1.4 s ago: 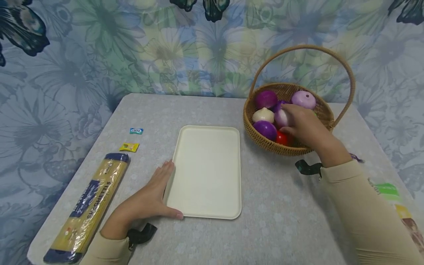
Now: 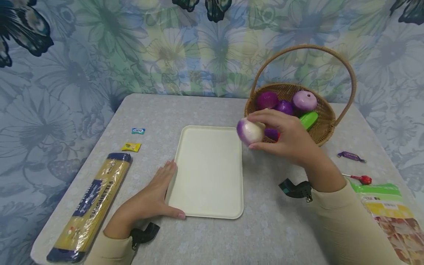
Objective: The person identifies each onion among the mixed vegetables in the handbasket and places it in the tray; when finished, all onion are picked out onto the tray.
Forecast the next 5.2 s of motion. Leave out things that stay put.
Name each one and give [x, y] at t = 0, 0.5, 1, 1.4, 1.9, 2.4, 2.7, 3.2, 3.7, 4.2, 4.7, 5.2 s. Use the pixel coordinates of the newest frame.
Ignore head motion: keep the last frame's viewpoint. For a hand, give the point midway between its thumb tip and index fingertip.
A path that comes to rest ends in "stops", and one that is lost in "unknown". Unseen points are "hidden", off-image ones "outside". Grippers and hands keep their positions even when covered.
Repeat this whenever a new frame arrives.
white onion with purple base: [250, 131] [228, 170] [226, 190] [226, 195] stops
right hand: [245, 135] [221, 176] [218, 195] [218, 200] [215, 203] [214, 187] [216, 169] [225, 142] [238, 127] [252, 120] [256, 120] [258, 120]

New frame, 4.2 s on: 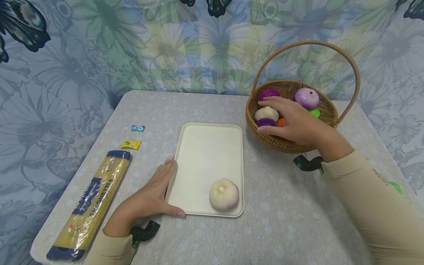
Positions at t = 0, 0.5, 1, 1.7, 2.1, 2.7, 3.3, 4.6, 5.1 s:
glossy violet onion: [266, 124] [266, 124] [266, 124] [266, 124] [266, 124] [267, 126] [267, 126] [272, 118] [273, 115]
right hand: [254, 118] [258, 118] [259, 118] [258, 121] [257, 123] [258, 126] [259, 126] [265, 116] [267, 113]

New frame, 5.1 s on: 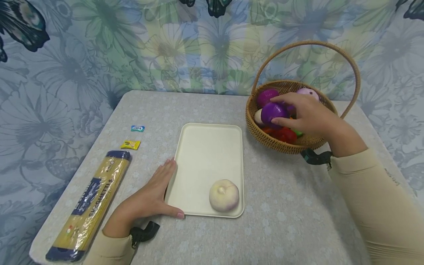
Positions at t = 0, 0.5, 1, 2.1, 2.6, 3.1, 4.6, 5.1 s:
glossy violet onion: [274, 116] [273, 112] [266, 112] [237, 139] [228, 154] [226, 161] [229, 163] [229, 163]
right hand: [267, 114] [266, 109] [260, 110] [232, 137] [221, 151] [219, 156] [227, 148] [249, 110]

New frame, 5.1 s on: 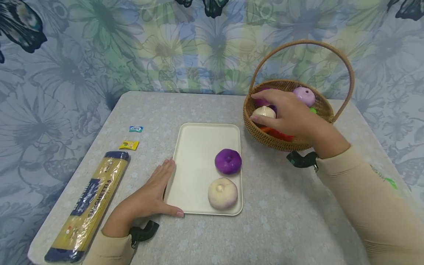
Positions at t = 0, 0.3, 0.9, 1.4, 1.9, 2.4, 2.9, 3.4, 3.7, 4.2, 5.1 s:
magenta onion: [262, 99] [262, 99] [262, 99] [262, 99] [262, 99] [262, 99] [263, 97] [263, 96] [264, 96] [264, 96] [265, 91]
right hand: [246, 109] [259, 90] [265, 78] [262, 82] [258, 87] [253, 90] [251, 94] [252, 96] [256, 94] [257, 93] [258, 88]

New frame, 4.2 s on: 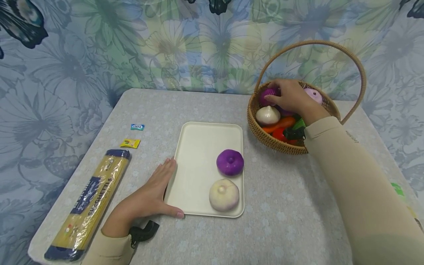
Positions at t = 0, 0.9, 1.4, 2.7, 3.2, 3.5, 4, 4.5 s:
magenta onion: [270, 96] [271, 92] [268, 93] [238, 113] [227, 125] [226, 128] [220, 135] [223, 135]
right hand: [261, 93] [263, 87] [261, 90] [232, 112] [220, 125] [218, 129] [211, 135] [213, 135]

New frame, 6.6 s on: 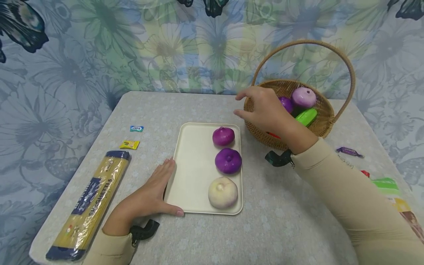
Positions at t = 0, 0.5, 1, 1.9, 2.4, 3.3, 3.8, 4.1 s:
pale lavender onion: [304, 98] [304, 98] [304, 98] [304, 98] [303, 95] [302, 95] [301, 94] [298, 90]
right hand: [230, 106] [252, 94] [275, 81] [288, 86] [293, 89] [292, 93] [291, 91] [287, 88]

